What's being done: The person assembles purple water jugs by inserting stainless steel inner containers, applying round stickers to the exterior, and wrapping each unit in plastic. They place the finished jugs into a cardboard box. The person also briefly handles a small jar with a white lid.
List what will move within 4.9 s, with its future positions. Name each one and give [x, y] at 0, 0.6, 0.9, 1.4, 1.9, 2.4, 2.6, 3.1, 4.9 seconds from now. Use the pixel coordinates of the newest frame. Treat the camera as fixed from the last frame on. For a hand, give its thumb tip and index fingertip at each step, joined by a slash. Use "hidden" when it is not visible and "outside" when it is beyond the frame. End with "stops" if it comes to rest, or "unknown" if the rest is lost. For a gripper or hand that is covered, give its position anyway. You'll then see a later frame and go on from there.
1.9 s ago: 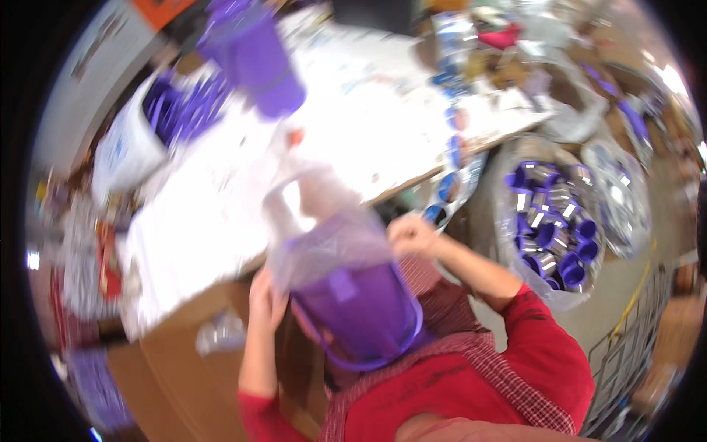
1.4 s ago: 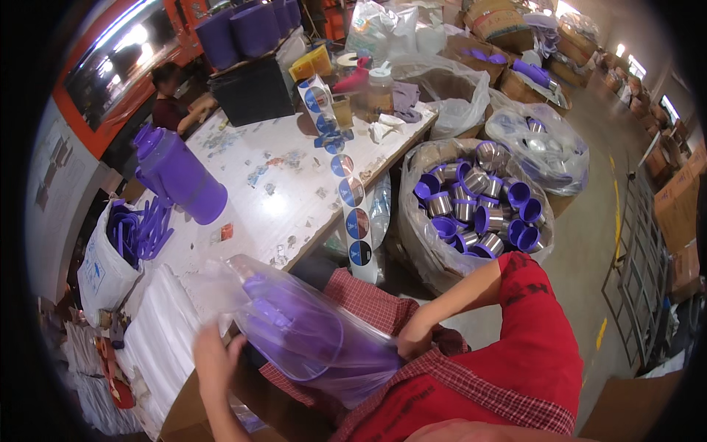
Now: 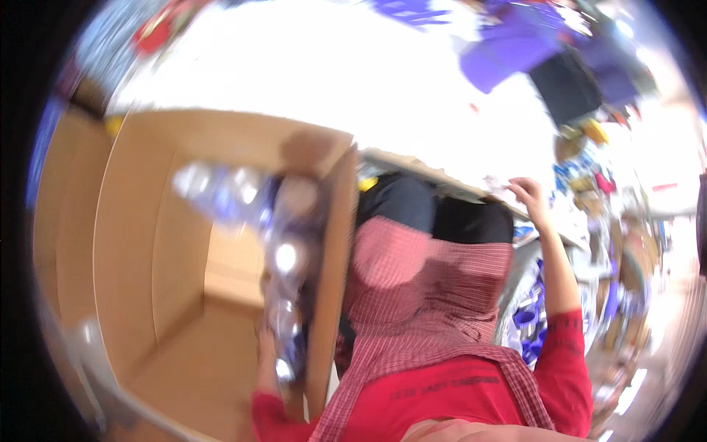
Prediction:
purple jug: [287, 362] [270, 355] hidden hidden hidden hidden hidden hidden hidden
clear plastic bag: [287, 362] [270, 355] hidden hidden hidden hidden hidden hidden hidden
purple jug: [510, 46] [511, 47] [554, 109] [455, 246] [472, 241] [472, 241] [472, 241] [470, 243] [426, 237]
round blue sticker: hidden hidden hidden [509, 248] [532, 244] [543, 274] [509, 352] [466, 310] [403, 302]
left hand: [281, 335]/[269, 322] [243, 324]/[233, 318] [299, 153]/[299, 135] [515, 154]/[496, 132] [538, 234]/[541, 217] [542, 267]/[543, 258] [504, 279]/[511, 267] [443, 309]/[445, 272] [477, 133]/[467, 134]
right hand: [513, 183]/[510, 181] [557, 33]/[563, 27] [598, 98]/[599, 92] [539, 229]/[543, 223] [531, 243]/[536, 242] [531, 279]/[535, 280] [517, 349]/[515, 345] [478, 306]/[478, 305] [517, 308]/[521, 301]

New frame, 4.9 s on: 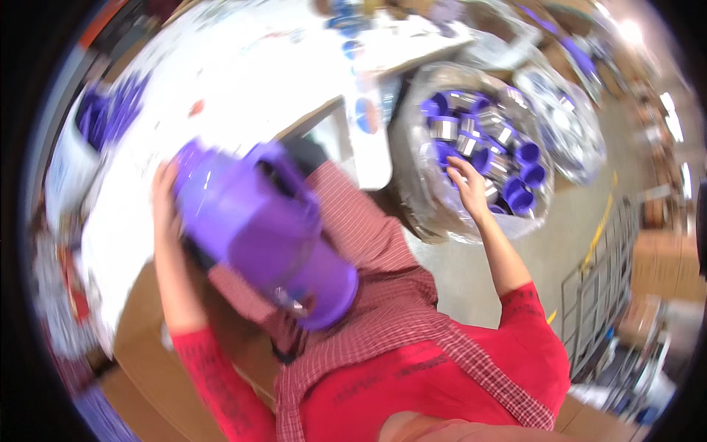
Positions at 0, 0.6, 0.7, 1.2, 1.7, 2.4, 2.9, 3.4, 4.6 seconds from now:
purple jug: [265, 234] [257, 251] [258, 244] [245, 249] [229, 244] [217, 230] [230, 232] [233, 232] [165, 289]
steel cup cap with purple rim: hidden [443, 137] [452, 123] [185, 147] [201, 167] [192, 167] [199, 169] [198, 170] [129, 379]
clear plastic bag: hidden hidden hidden hidden hidden [144, 216] [138, 212] [182, 139] [172, 294]
left hand: [189, 145]/[200, 143] [159, 182]/[179, 167] [159, 173]/[184, 155] [147, 189]/[144, 155] [167, 185]/[167, 149] [131, 205]/[133, 214] [121, 205]/[127, 199] [146, 194]/[156, 184] [163, 359]/[140, 344]
right hand: [445, 176]/[444, 163] [444, 128]/[450, 128] [450, 103]/[451, 108] [194, 95]/[182, 104] [192, 141]/[182, 131] [180, 161]/[168, 144] [183, 169]/[176, 140] [258, 101]/[248, 110] [331, 95]/[324, 98]

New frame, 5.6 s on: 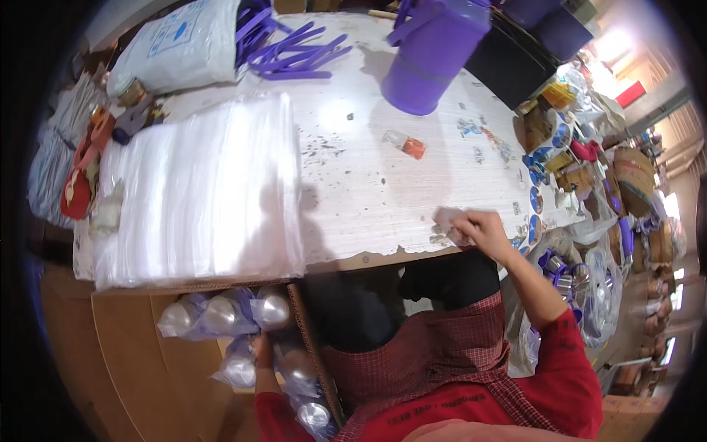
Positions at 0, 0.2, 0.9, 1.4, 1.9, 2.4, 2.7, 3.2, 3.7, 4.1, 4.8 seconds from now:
purple jug: [243, 365] [239, 365] hidden hidden hidden hidden [268, 395] stops
purple jug: [433, 53] [439, 51] [596, 235] [450, 334] [431, 325] [445, 329] [445, 329] [445, 329] [445, 327] [444, 325] [431, 321]
strip of round stickers: [536, 199] [536, 199] [536, 199] [520, 220] [519, 221] [530, 213] [531, 215] [537, 233] stops
round blue sticker: hidden hidden hidden [511, 254] [511, 256] [523, 250] [524, 248] [516, 380] [461, 387] [459, 381] [445, 383]
steel cup cap with purple rim: [239, 371] [234, 373] hidden hidden hidden hidden hidden [297, 436] [297, 436] [297, 436] hidden
clear plastic bag: [241, 367] [235, 368] hidden hidden hidden hidden [260, 394] stops
left hand: [268, 335]/[264, 329] [262, 333]/[259, 330] [329, 255]/[316, 211] [411, 225]/[399, 203] [392, 209]/[379, 202] [321, 285]/[315, 266] [333, 315]/[334, 296] [460, 408]/[459, 373] [440, 397]/[426, 370] [437, 390]/[423, 363] [400, 273]/[373, 236]
right hand: [459, 218]/[457, 218] [460, 45]/[464, 18] [610, 189]/[600, 163] [521, 241]/[525, 237] [513, 247]/[514, 244] [527, 238]/[530, 230] [528, 237]/[529, 233] [541, 370]/[554, 348] [482, 376]/[495, 356] [481, 370]/[493, 351] [453, 416]/[453, 380]

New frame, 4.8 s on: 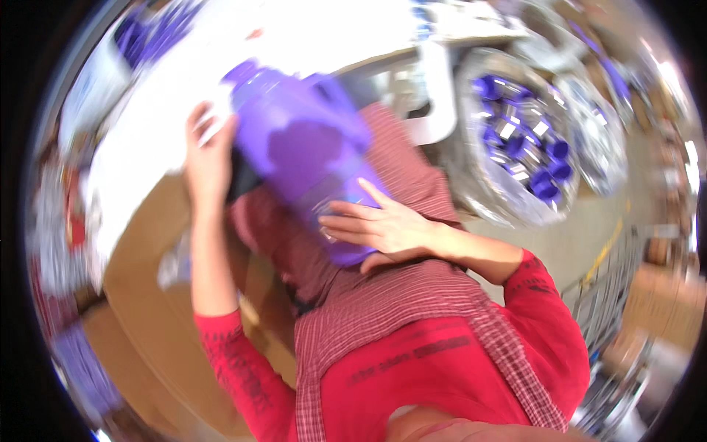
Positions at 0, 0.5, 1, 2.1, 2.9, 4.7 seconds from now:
purple jug: [307, 160] [265, 193] [270, 200] [309, 132] [315, 140] [342, 158]
steel cup cap with purple rim: hidden hidden [542, 156] [276, 50] [246, 72] [304, 79]
left hand: [228, 123]/[207, 109] [193, 100]/[213, 89] [189, 112]/[213, 111] [247, 61]/[238, 36] [189, 89]/[206, 85] [258, 79]/[263, 81]
right hand: [367, 268]/[335, 215] [544, 155]/[553, 155] [538, 148]/[538, 153] [303, 24]/[286, 12] [249, 57]/[241, 47] [317, 59]/[313, 64]

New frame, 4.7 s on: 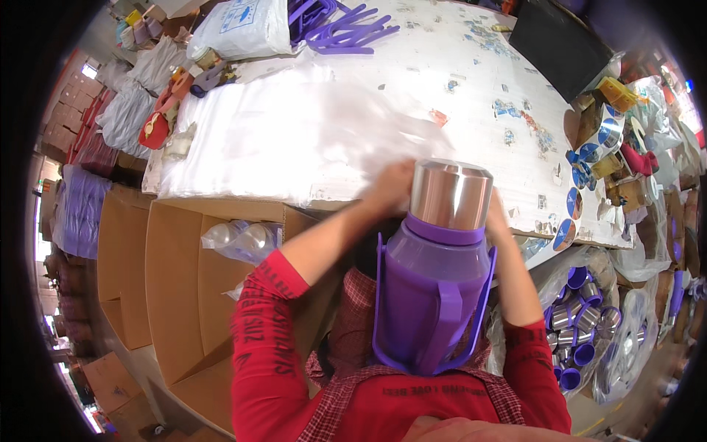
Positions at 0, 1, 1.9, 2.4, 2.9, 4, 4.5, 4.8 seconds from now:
purple jug: [433, 293] [420, 287] [209, 292] [280, 331] [272, 327] hidden hidden hidden
strip of round stickers: [573, 207] [573, 207] [573, 207] [573, 207] [573, 207] [562, 221] [561, 224] [557, 204]
steel cup cap with purple rim: [450, 199] [440, 189] [297, 320] [271, 342] [265, 332] hidden hidden hidden
clear plastic bag: [381, 133] [424, 280] [192, 323] [268, 334] [260, 329] hidden hidden hidden
left hand: [412, 169]/[414, 170] [353, 367]/[359, 361] [201, 345]/[184, 333] [290, 307]/[291, 303] [292, 304]/[291, 295] [336, 192]/[336, 167] [525, 239]/[546, 226] [537, 242]/[554, 225]
right hand: [472, 191]/[464, 190] [452, 373]/[451, 371] [481, 216]/[479, 209] [457, 236]/[455, 233] [445, 255]/[443, 252] [565, 221]/[576, 204] [551, 233]/[560, 218] [568, 176]/[575, 160]

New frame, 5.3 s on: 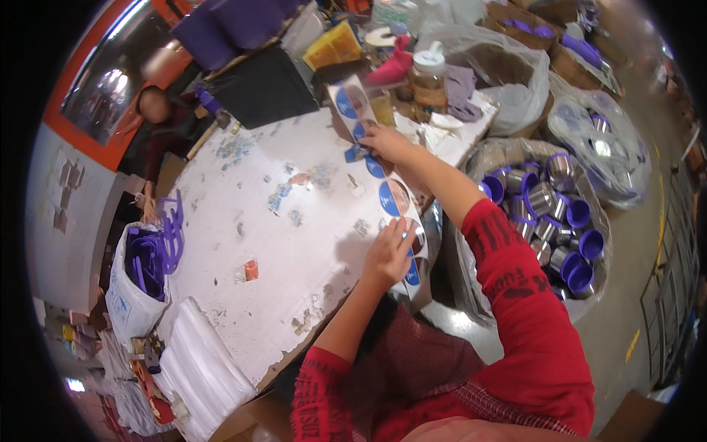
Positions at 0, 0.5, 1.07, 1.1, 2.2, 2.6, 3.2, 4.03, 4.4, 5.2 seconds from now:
strip of round stickers: [392, 199] [397, 199] [400, 210] [401, 209] [382, 223] stops
clear jar of tea: [429, 86] [429, 86] [430, 82] [431, 82] [324, 383] [361, 434] [333, 379] [339, 432] outside hidden
white jar lid with strap: [430, 59] [430, 59] [429, 58] [429, 57] [301, 415] outside [330, 412] outside hidden hidden
left hand: [402, 251]/[412, 226] [417, 272]/[427, 259] [417, 290]/[424, 271] [418, 290]/[423, 271] [366, 383]/[290, 371] [395, 438]/[363, 406] [369, 376]/[308, 362] [372, 426]/[292, 440] unknown
right hand: [378, 151]/[361, 143] [376, 150]/[361, 140] [423, 97]/[445, 75] [421, 90]/[445, 69] [323, 413]/[275, 360] outside/[299, 441] [330, 396]/[308, 380] outside unknown

